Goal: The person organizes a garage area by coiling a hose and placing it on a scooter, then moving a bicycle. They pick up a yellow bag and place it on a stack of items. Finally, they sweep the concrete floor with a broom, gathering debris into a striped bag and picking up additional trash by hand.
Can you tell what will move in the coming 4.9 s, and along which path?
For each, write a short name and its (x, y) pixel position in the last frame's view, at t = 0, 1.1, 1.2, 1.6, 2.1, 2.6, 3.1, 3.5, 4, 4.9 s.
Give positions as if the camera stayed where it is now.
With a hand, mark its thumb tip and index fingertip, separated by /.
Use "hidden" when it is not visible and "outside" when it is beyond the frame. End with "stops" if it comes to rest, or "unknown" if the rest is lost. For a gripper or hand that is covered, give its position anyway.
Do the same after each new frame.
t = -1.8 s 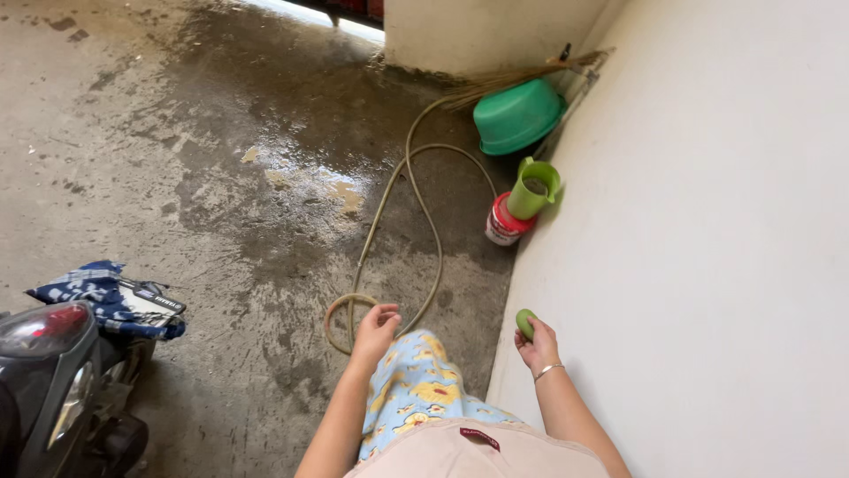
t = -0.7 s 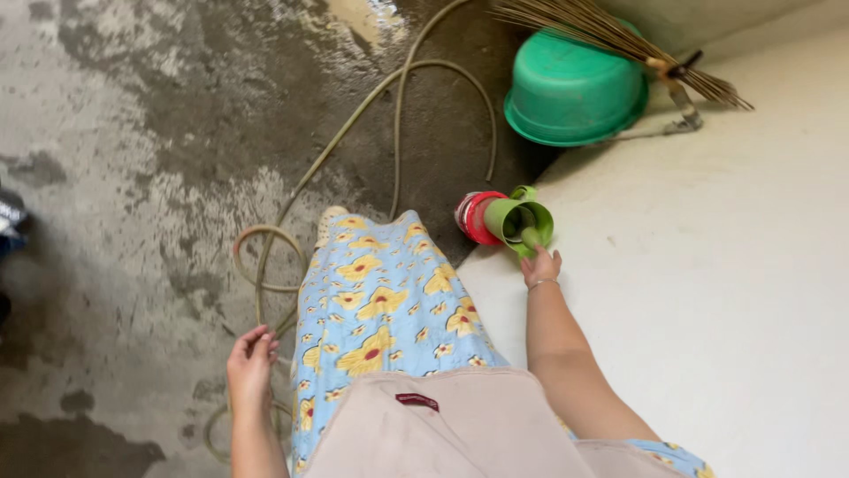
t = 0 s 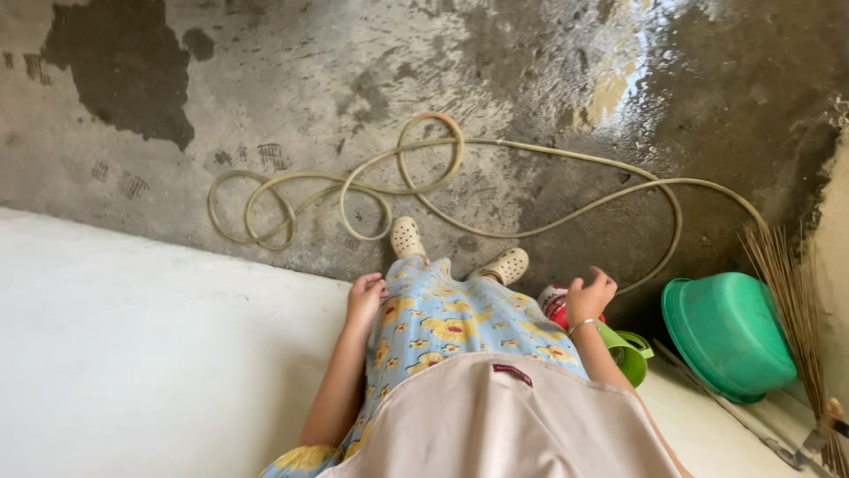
yellowish garden hose: (422, 166) (422, 166) (404, 184) (401, 181) (433, 117) outside outside hidden outside outside
left hand: (385, 279)/(382, 273) (402, 231)/(397, 227) (401, 226)/(397, 223) (400, 223)/(396, 220) (417, 213)/(389, 211) (525, 40)/outside outside unknown
right hand: (579, 279)/(594, 266) (424, 175)/(414, 160) (423, 178)/(424, 174) (423, 172)/(423, 167) (474, 98)/(468, 88) outside unknown

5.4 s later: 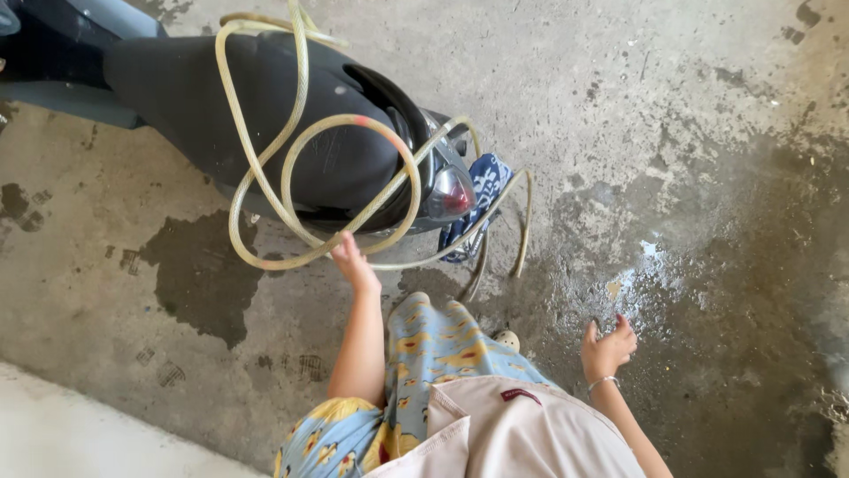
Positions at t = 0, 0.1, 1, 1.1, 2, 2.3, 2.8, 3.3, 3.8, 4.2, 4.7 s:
yellowish garden hose: (325, 206) (325, 206) (343, 220) (352, 213) (310, 178) (269, 42) stops
left hand: (343, 237)/(341, 239) (357, 246)/(347, 251) (442, 261)/(464, 266) (440, 243)/(473, 253) (293, 250)/(280, 237) (361, 226)/(328, 206) (494, 248)/(467, 210) (595, 231)/(583, 191) (562, 115)/(542, 97) (582, 12)/(558, 0) outside
right hand: (591, 320)/(625, 310) (581, 318)/(610, 305) (574, 215)/(534, 213) (561, 164)/(565, 166) (353, 271)/(353, 244) (393, 284)/(393, 259) (643, 381)/(635, 385) (694, 291)/(660, 296) (673, 105)/(649, 128) (682, 23)/(661, 45) outside

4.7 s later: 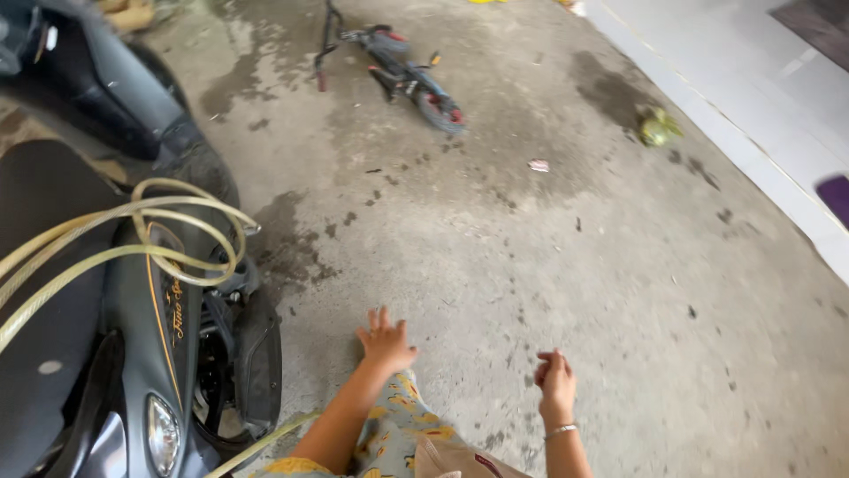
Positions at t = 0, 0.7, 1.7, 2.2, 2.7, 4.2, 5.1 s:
small child's bicycle: (398, 69) (398, 69) (398, 69) (393, 64) (436, 62) (317, 96) (283, 167)
left hand: (414, 352)/(401, 323) (389, 166)/(379, 169) (317, 70)/(316, 75) (318, 83)/(316, 92) (393, 39)/(390, 46) (350, 93)/(336, 111) (265, 147)/(243, 152)
right hand: (558, 349)/(541, 356) (470, 159)/(465, 164) outside (361, 11)/(365, 13) outside outside (247, 37)/(252, 31)

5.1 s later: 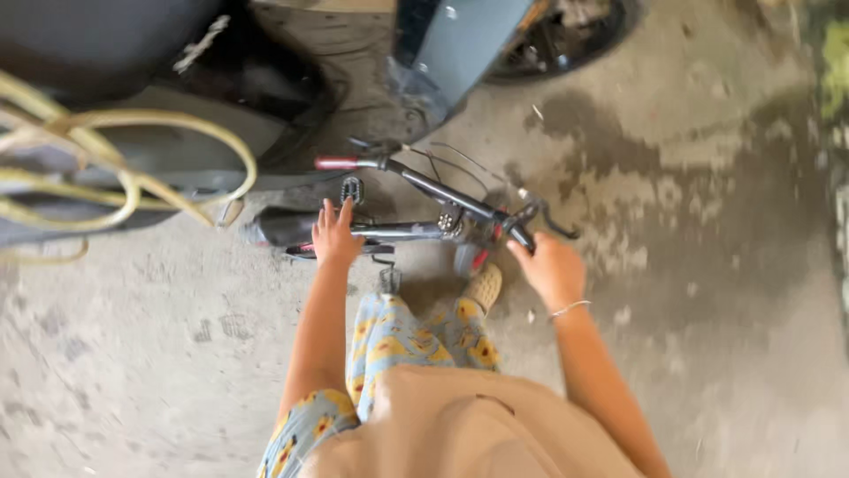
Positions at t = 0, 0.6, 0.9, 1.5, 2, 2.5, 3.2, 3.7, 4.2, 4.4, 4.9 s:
small child's bicycle: (405, 232) (384, 262) (176, 263) stops
left hand: (357, 242)/(346, 212) (351, 432)/(330, 431) (313, 427)/(295, 422) outside outside outside outside outside outside outside outside
right hand: (514, 254)/(536, 260) (481, 214)/(503, 200) (468, 264)/(478, 239) (258, 382)/(260, 370) outside outside outside outside outside outside outside

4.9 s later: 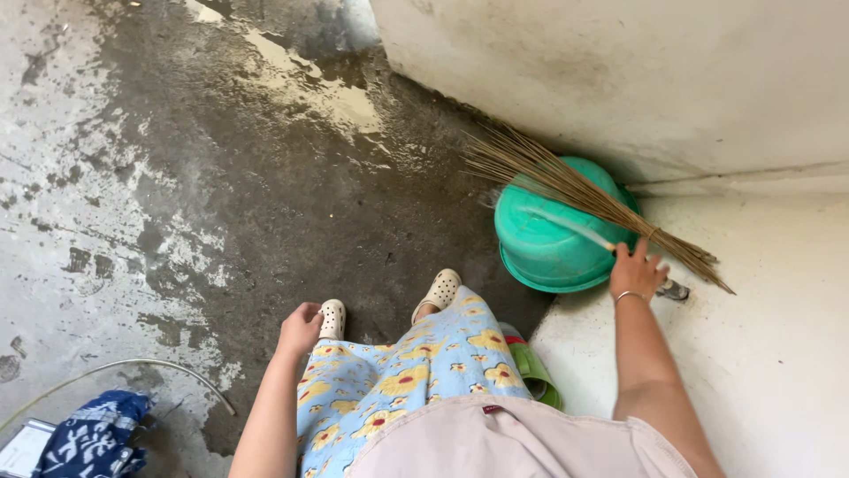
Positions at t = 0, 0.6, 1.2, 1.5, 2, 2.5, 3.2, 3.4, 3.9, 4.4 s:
black tap handle: (637, 256) (619, 269) (619, 269) hidden hidden hidden hidden hidden hidden hidden
left hand: (320, 317)/(317, 308) (224, 374)/(228, 365) (90, 356)/(98, 346) (8, 301)/(15, 295) outside outside outside outside outside outside
right hand: (622, 264)/(623, 246) (411, 312)/(413, 304) (289, 304)/(296, 296) (173, 239)/(192, 231) outside outside outside outside outside outside

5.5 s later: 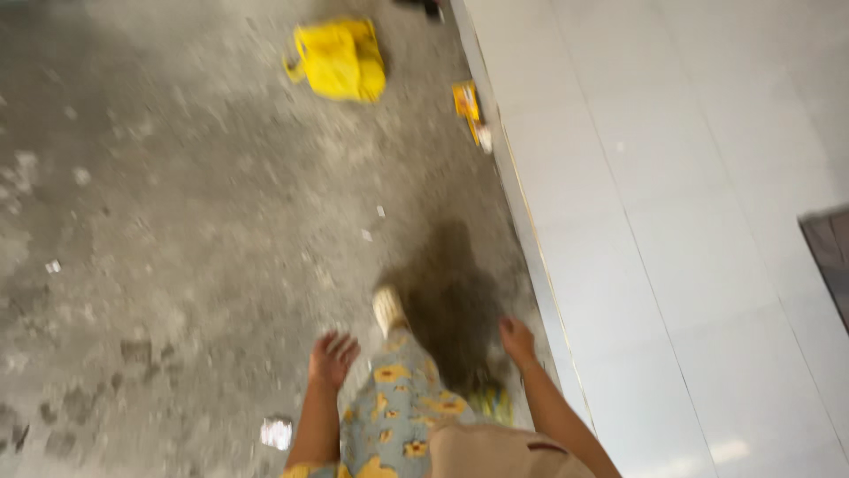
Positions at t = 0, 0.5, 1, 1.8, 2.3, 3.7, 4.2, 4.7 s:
yellow bag: (340, 60) (340, 60) (340, 60) (338, 9) outside outside outside outside
left hand: (325, 330)/(338, 325) (284, 184)/(298, 180) (299, 106)/(305, 109) (267, 141)/(276, 148) (156, 69)/(156, 71) outside outside outside
right hand: (496, 316)/(495, 312) (402, 134)/(402, 132) (332, 55)/(332, 53) (343, 47)/(349, 45) outside outside outside outside

